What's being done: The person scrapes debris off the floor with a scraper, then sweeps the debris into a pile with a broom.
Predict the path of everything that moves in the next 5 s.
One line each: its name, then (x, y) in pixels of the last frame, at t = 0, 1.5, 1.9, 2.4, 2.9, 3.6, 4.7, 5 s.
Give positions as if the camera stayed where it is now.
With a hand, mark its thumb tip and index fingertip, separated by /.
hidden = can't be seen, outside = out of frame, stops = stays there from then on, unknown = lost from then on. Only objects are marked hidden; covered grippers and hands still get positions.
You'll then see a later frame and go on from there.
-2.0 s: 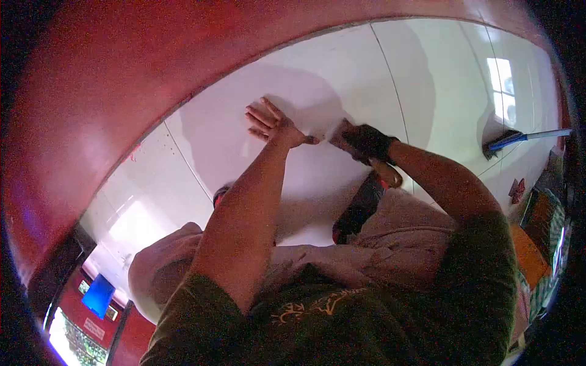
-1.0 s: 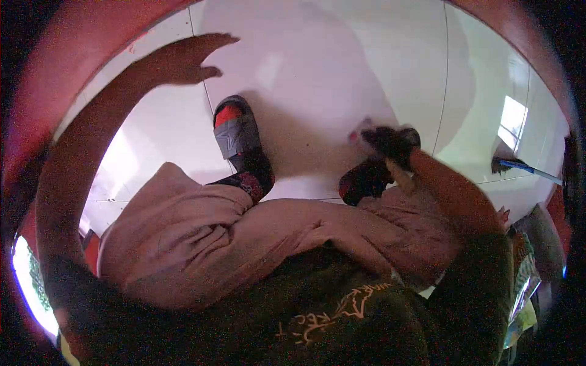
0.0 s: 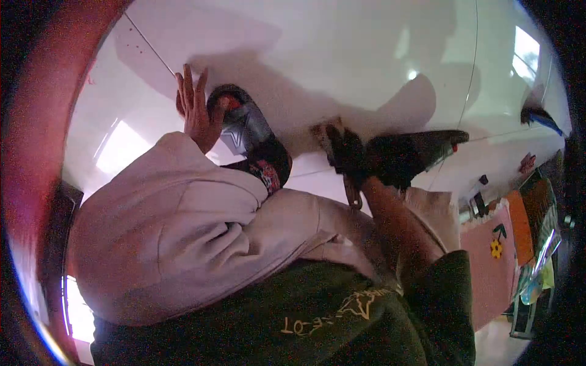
metal scraper with wooden handle: (342, 157) (358, 140) (350, 116) (396, 126) (443, 119) (450, 79) (221, 40) (199, 50)
right hand: (325, 133)/(329, 141) (349, 115)/(349, 135) (341, 91)/(340, 110) (389, 101)/(390, 97) (438, 98)/(433, 96) (444, 66)/(443, 69) (208, 33)/(214, 49) (181, 42)/(187, 54)

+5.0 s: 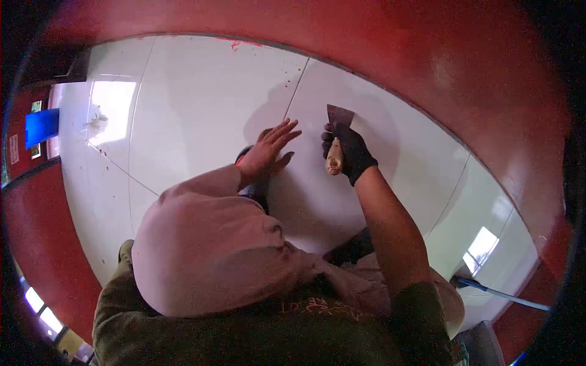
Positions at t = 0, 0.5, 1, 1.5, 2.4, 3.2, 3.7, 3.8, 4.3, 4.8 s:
metal scraper with wooden handle: (337, 136) (326, 116) (324, 89) (317, 84) (340, 96) (323, 129) (315, 104) (314, 102) (309, 130) (311, 107)
left hand: (290, 153)/(300, 132) (280, 125)/(288, 105) (279, 130)/(286, 111) (269, 138)/(273, 118) (275, 148)/(277, 123) stops
right hand: (337, 124)/(328, 130) (328, 95)/(321, 104) (321, 73)/(320, 77) (318, 67)/(314, 72) (338, 76)/(332, 80) (323, 97)/(318, 107) (312, 81)/(304, 95) (310, 79)/(302, 92) (306, 101)/(300, 114) (303, 89)/(299, 98)

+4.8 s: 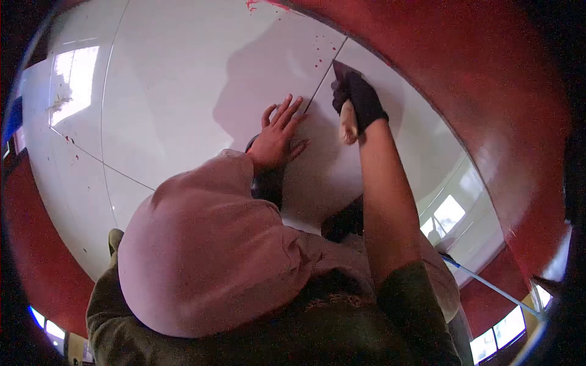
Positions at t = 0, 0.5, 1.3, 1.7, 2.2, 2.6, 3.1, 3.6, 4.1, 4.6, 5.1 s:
metal scraper with wooden handle: (347, 100) (310, 113) (315, 103) (321, 87) (331, 83) (338, 95) (318, 120) (326, 87) (317, 77) (318, 59) (322, 59)
left hand: (302, 140)/(306, 116) (291, 95)/(304, 79) (302, 77)/(318, 66) (306, 64)/(322, 53) (315, 61)/(329, 53) (318, 67)/(332, 56) (304, 97)/(314, 84) (310, 72)/(316, 67) (305, 59)/(313, 57) (310, 48)/(315, 44) (319, 54)/(325, 50)
right hand: (342, 78)/(333, 85) (296, 93)/(298, 86) (303, 73)/(304, 67) (305, 66)/(305, 61) (313, 62)/(311, 55) (318, 72)/(316, 61) (318, 106)/(311, 111) (328, 82)/(321, 89) (320, 67)/(313, 75) (303, 66)/(305, 67) (310, 63)/(311, 70)

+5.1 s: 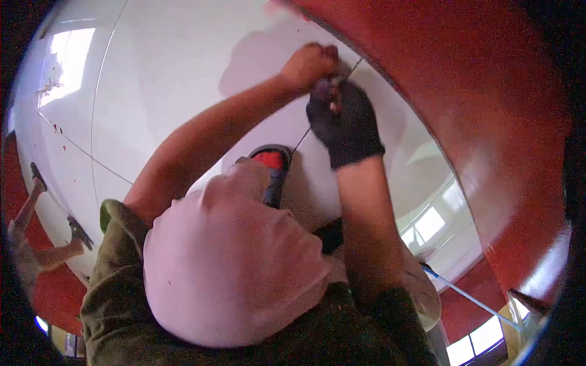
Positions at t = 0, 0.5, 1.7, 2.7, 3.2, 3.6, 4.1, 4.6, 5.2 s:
metal scraper with wooden handle: (334, 81) (340, 98) (293, 43) (299, 57) (317, 58) (317, 53) (279, 48) (290, 49) (267, 53)
left hand: (330, 71)/(336, 69) (331, 75)/(335, 75) (293, 45)/(308, 36) (300, 50)/(319, 40) (300, 47)/(319, 39) (337, 61)/(316, 51) (295, 44)/(280, 42) (307, 38)/(301, 45) (286, 35)/(282, 44)
right hand: (326, 86)/(325, 93) (347, 93)/(339, 97) (264, 59)/(283, 38) (271, 63)/(288, 51) (321, 59)/(309, 60) (270, 44)/(269, 44) (258, 57)/(256, 41) (278, 51)/(270, 50) (260, 47)/(254, 52)

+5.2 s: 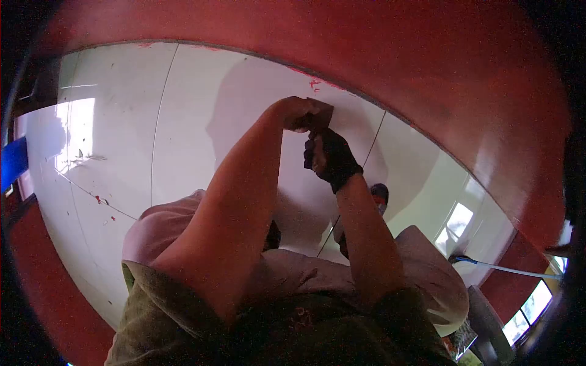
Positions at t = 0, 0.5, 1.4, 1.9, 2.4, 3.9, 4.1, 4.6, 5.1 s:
metal scraper with wooden handle: (319, 130) (312, 111) (316, 109) (318, 116) (317, 104) (332, 114) (333, 108) (339, 109) (345, 119)
left hand: (327, 112)/(322, 118) (314, 106)/(315, 104) (325, 102)/(318, 101) (330, 103)/(329, 98) (324, 94)/(321, 92) (341, 92)/(339, 86) (335, 94)/(327, 92) (341, 92)/(336, 88) (348, 103)/(338, 103)
right hand: (317, 129)/(313, 133) (297, 111)/(295, 109) (301, 116)/(302, 109) (308, 121)/(306, 115) (306, 97)/(302, 104) (330, 97)/(326, 100) (321, 109)/(319, 112) (329, 112)/(327, 114) (344, 112)/(341, 118)

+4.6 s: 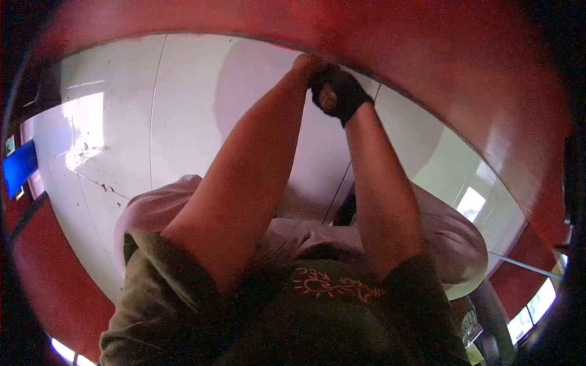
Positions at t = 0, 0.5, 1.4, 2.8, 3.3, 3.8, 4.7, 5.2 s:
metal scraper with wooden handle: (327, 82) (332, 92) (336, 87) (332, 90) (339, 81) (340, 83) (338, 87) (309, 111)
left hand: (331, 67)/(327, 62) (337, 76)/(328, 77) (336, 73)/(330, 75) (330, 75)/(326, 73) (335, 64)/(334, 57) (334, 67)/(329, 67) (338, 66)/(324, 70) (272, 49)/(279, 56)
right hand: (310, 85)/(309, 87) (325, 83)/(323, 90) (324, 77)/(323, 85) (323, 90)/(321, 89) (327, 73)/(327, 81) (330, 80)/(333, 86) (325, 97)/(322, 102) (319, 121)/(309, 126)

